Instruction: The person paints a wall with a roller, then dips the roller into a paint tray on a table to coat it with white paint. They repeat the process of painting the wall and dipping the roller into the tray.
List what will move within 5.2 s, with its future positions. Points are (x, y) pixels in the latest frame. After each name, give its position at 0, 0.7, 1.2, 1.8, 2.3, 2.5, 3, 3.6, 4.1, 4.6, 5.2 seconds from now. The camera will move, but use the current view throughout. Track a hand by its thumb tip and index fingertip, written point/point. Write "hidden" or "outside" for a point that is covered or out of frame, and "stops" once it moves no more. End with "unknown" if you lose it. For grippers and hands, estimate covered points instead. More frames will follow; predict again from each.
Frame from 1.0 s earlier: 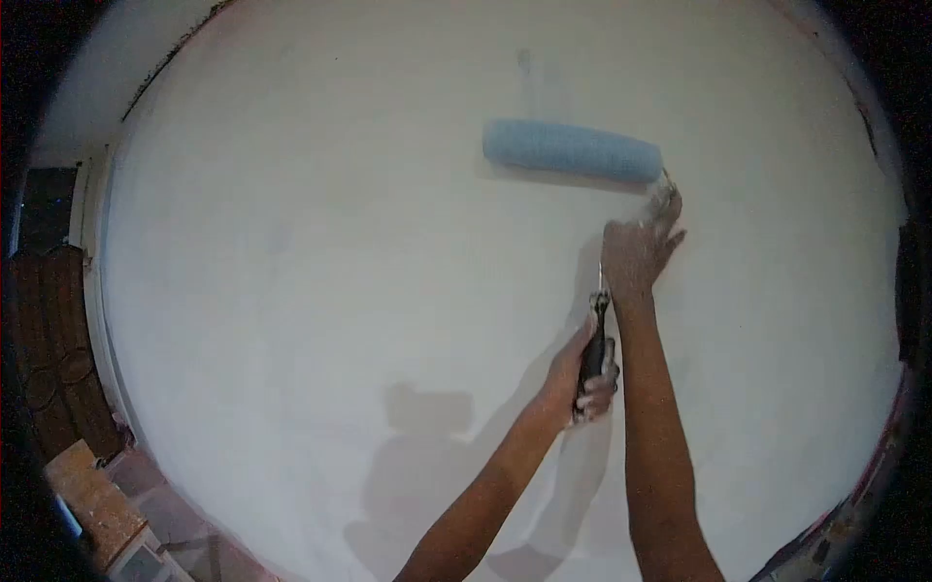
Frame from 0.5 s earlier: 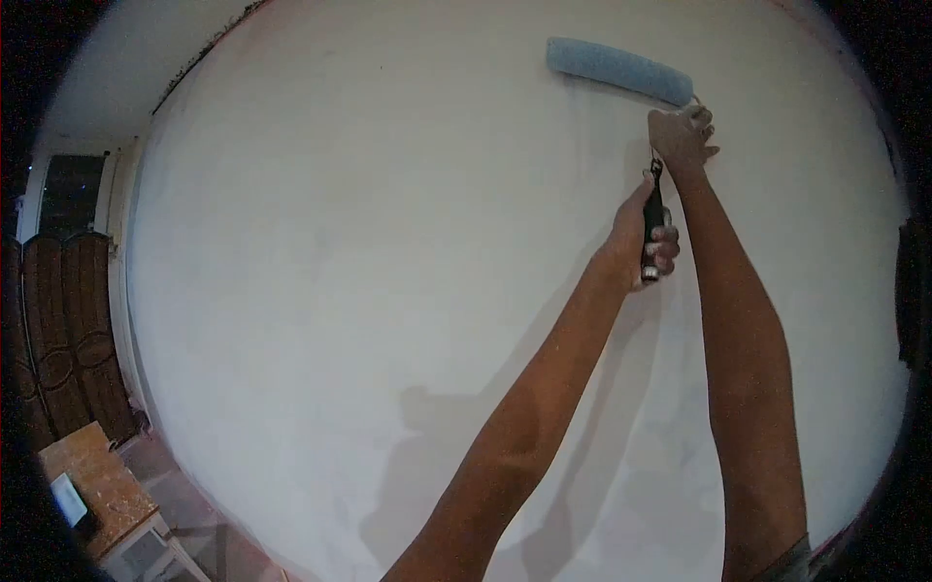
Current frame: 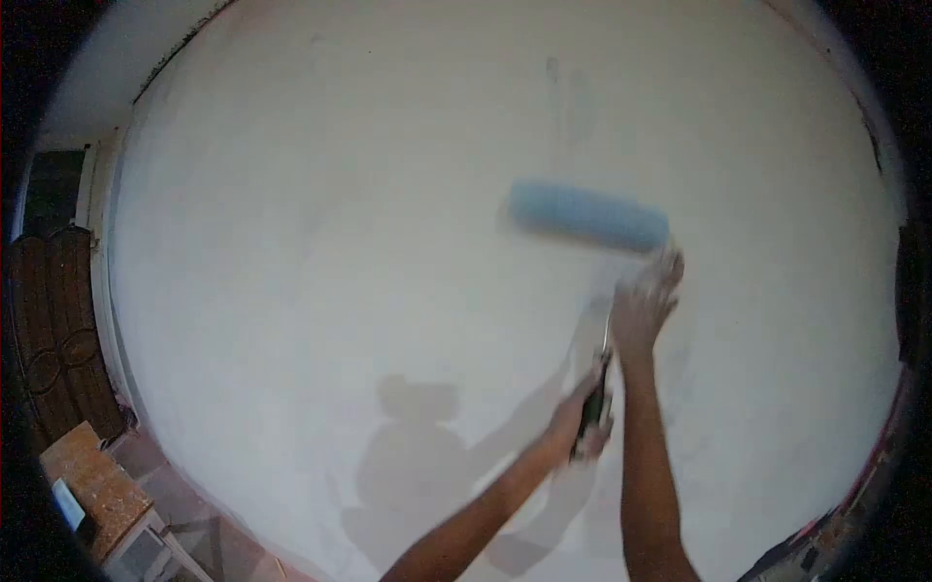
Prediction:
blue paint roller: (588, 215) (603, 118) (593, 71) (621, 60) (562, 343) (519, 442) (638, 518) (719, 414) (643, 489) (662, 467) (650, 485)
left hand: (597, 360)/(602, 405) (610, 262)/(627, 290) (613, 211)/(629, 243) (596, 187)/(619, 216) (526, 490)/(543, 507) (482, 557)/(501, 576) outside (692, 521)/(690, 546) (631, 580)/outside (669, 559)/(665, 551) (659, 561)/(647, 558)
right hand: (625, 272)/(673, 243) (611, 238)/(617, 233) (609, 191)/(612, 189) (626, 155)/(630, 152) (534, 458)/(545, 451) (501, 539)/(499, 542) outside (707, 479)/(693, 501) (624, 560)/(626, 556) (669, 522)/(663, 542) (668, 526)/(670, 545)

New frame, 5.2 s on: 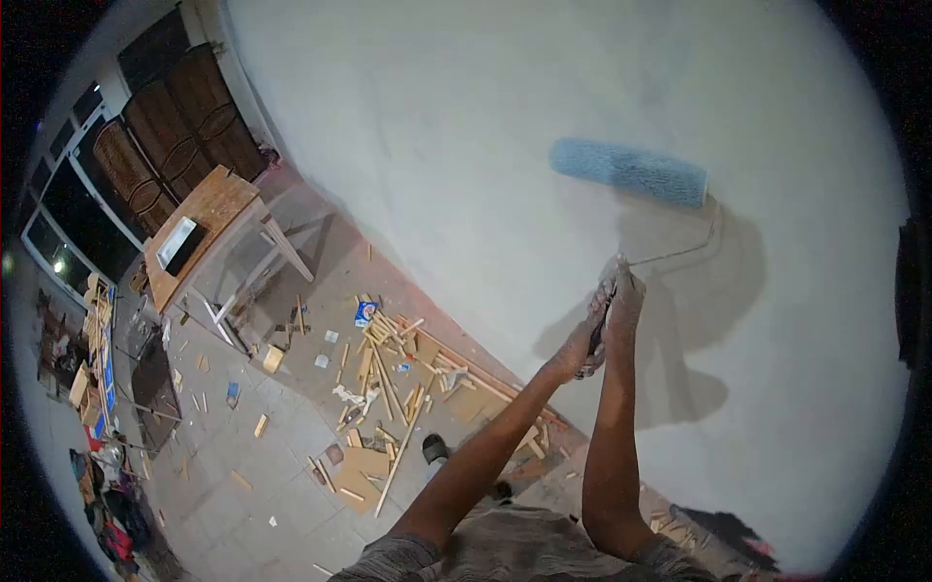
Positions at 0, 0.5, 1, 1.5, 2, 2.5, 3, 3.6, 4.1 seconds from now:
blue paint roller: (629, 172) outside (567, 203) (520, 278) (512, 283) (489, 359) (355, 253) (277, 196) (238, 195)
left hand: (600, 301)/(607, 301) outside (527, 311)/(530, 317) (483, 362)/(485, 369) (481, 392)/(484, 395) (438, 434)/(442, 442) (326, 348)/(334, 352) (259, 291)/(263, 292) (209, 245)/(213, 250)
right hand: (626, 247)/(618, 282) outside (534, 267)/(540, 264) (494, 327)/(488, 341) (516, 349)/(520, 363) (492, 426)/(499, 437) (380, 335)/(389, 346) (289, 262)/(294, 271) (247, 233)/(252, 237)

